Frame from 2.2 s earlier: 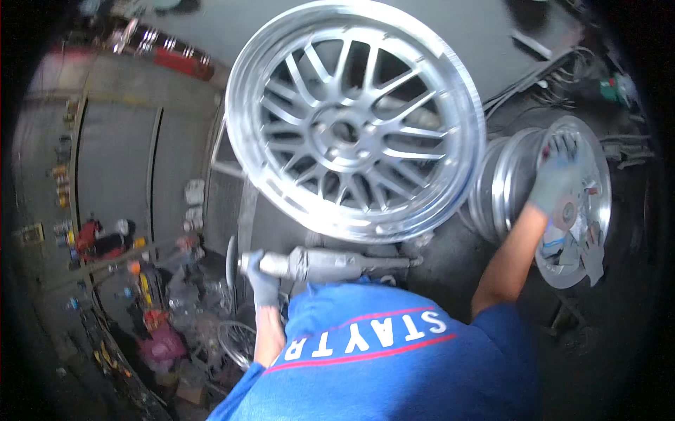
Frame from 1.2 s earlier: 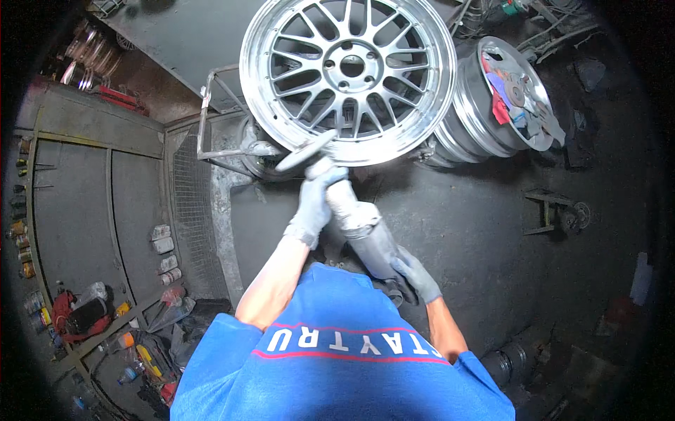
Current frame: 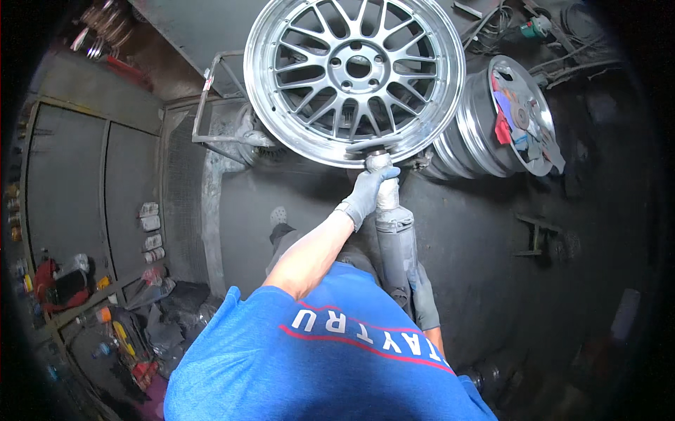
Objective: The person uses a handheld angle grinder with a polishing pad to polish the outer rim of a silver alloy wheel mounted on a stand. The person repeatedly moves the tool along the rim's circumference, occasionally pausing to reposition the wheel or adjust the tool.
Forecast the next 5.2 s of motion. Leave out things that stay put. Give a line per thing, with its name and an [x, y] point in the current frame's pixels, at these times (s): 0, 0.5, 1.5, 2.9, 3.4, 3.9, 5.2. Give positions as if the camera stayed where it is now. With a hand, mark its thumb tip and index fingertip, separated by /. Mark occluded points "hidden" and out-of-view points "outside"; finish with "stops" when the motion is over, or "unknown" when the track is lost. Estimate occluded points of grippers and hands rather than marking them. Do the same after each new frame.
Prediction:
grey handheld grinder with polishing disc: [393, 226] [335, 228] [429, 212] [298, 218] [307, 222] [313, 224] [368, 229]
left hand: [396, 171]/[393, 170] [356, 179]/[352, 175] [418, 166]/[415, 162] [278, 185]/[279, 172] [260, 208]/[258, 202] [276, 218]/[271, 210] [377, 174]/[372, 171]
right hand: [412, 270]/[409, 260] [336, 277]/[333, 267] [455, 247]/[454, 236] [376, 226]/[382, 218] [442, 42]/[457, 45] [442, 101]/[443, 106] [385, 274]/[377, 266]

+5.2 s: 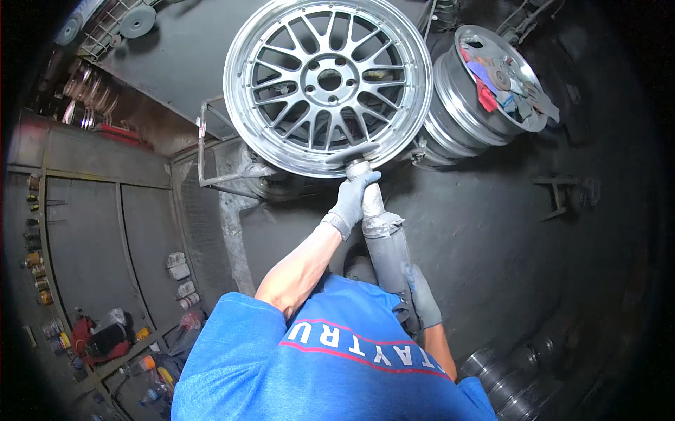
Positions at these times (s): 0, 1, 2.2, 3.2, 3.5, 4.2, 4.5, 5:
grey handheld grinder with polishing disc: [382, 229] [350, 235] [428, 208] [369, 233] [417, 214] [369, 231] [380, 231] [428, 216]
left hand: [377, 174]/[372, 173] [355, 181]/[353, 179] [407, 162]/[405, 161] [371, 181]/[366, 176] [401, 167]/[398, 164] [363, 182]/[357, 176] [374, 182]/[367, 178] [411, 173]/[406, 172]
right hand: [408, 269]/[400, 264] [365, 279]/[362, 272] [459, 235]/[456, 229] [392, 268]/[381, 271] [446, 244]/[441, 238] [394, 266]/[384, 265] [406, 264]/[397, 261] [457, 245]/[452, 237]

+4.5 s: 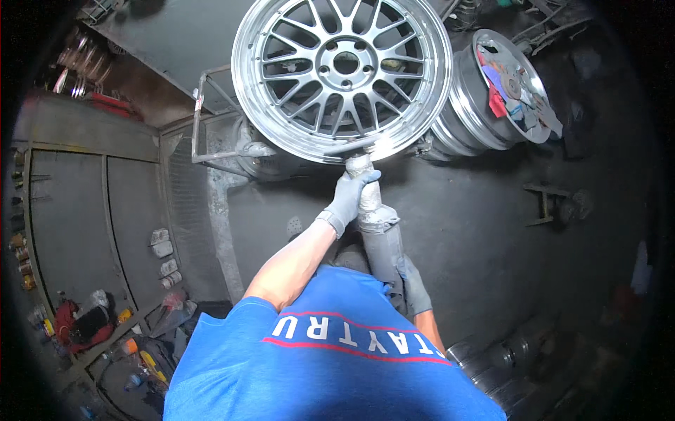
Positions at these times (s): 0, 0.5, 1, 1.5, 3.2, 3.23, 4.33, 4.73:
grey handheld grinder with polishing disc: [378, 223] [427, 212] [375, 217] [406, 211] [419, 211] [425, 207] [355, 222] [316, 222]
left hand: [377, 173]/[370, 168] [415, 168]/[410, 166] [367, 166]/[357, 159] [397, 161]/[390, 157] [410, 160]/[401, 154] [415, 157]/[406, 152] [349, 174]/[341, 171] [282, 194]/[280, 184]
right hand: [401, 258]/[391, 254] [453, 244]/[447, 235] [405, 247]/[391, 251] [434, 244]/[420, 245] [443, 240]/[431, 241] [451, 235]/[440, 235] [380, 260]/[382, 247] [372, 234]/[371, 222]

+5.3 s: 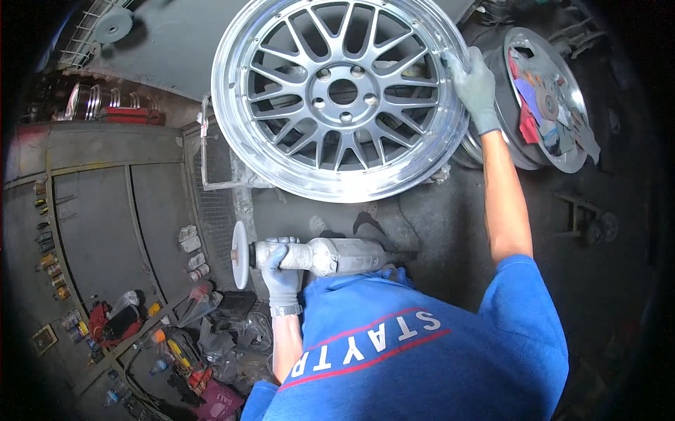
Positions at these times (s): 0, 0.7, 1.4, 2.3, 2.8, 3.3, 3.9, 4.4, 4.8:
grey handheld grinder with polishing disc: [327, 256] [305, 258] [382, 253] [385, 247] [335, 249] [385, 251] [437, 239] [350, 252] [372, 262]
left hand: [282, 251]/[275, 240] [273, 244]/[271, 231] [370, 206]/[367, 203] [388, 196]/[386, 190] [350, 202]/[350, 193] [392, 199]/[388, 194] [422, 189]/[423, 189] [360, 204]/[358, 195] [379, 211]/[377, 202]
right hand: [445, 55]/[459, 55] [403, 177]/[404, 184] [405, 286]/[405, 269] [398, 296]/[397, 279] [340, 294]/[339, 279] [397, 292]/[397, 280] [458, 275]/[460, 257] [362, 294]/[358, 282] [384, 302]/[382, 289]

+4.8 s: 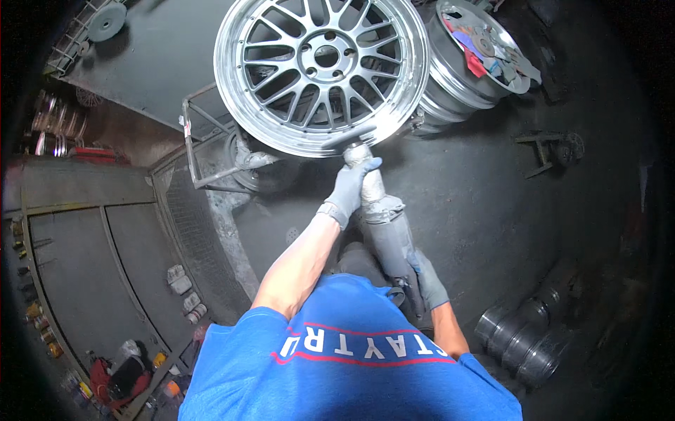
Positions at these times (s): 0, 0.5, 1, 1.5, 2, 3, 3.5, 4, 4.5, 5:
grey handheld grinder with polishing disc: [384, 215] [377, 203] [404, 198] [371, 207] [377, 210] [433, 175] [417, 188] [369, 209] [431, 182] [382, 205]
left hand: [377, 159]/[371, 157] [360, 153]/[352, 150] [389, 147]/[379, 145] [367, 153]/[359, 152] [378, 156]/[374, 154] [410, 133]/[406, 131] [396, 143]/[390, 141] [364, 158]/[358, 154] [409, 140]/[407, 140] [368, 157]/[363, 154]
right hand: [410, 252]/[400, 247] [412, 234]/[400, 235] [432, 230]/[416, 231] [401, 244]/[384, 247] [396, 254]/[384, 252] [464, 203]/[459, 193] [446, 214]/[439, 205] [392, 245]/[382, 241] [459, 213]/[455, 201] [410, 239]/[404, 229]

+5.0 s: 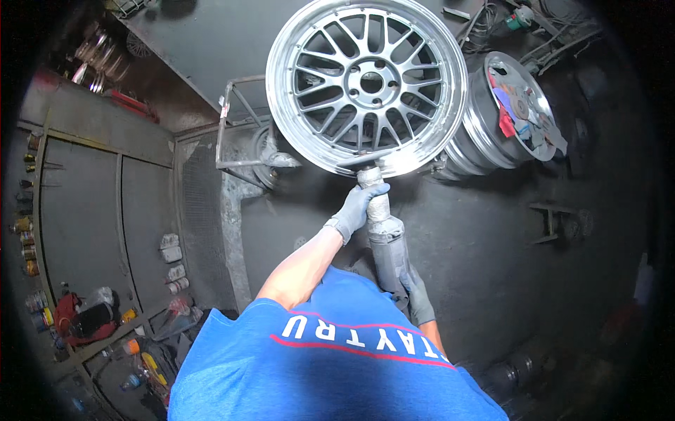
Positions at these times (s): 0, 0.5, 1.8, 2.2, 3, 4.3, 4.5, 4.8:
grey handheld grinder with polishing disc: [386, 234] [354, 222] [326, 245] [325, 245] [419, 229] [346, 234] [364, 238] [410, 233]
left hand: [386, 185]/[382, 181] [356, 170]/[353, 167] [293, 227]/[292, 217] [307, 216]/[308, 210] [417, 179]/[411, 177] [368, 189]/[364, 184] [382, 192]/[377, 186] [415, 187]/[408, 182]
right hand: [403, 273]/[400, 262] [366, 265]/[371, 251] [440, 125]/[445, 128] [351, 277]/[356, 252] [442, 264]/[430, 262] [350, 278]/[342, 270] [371, 279]/[360, 273] [427, 268]/[417, 265]

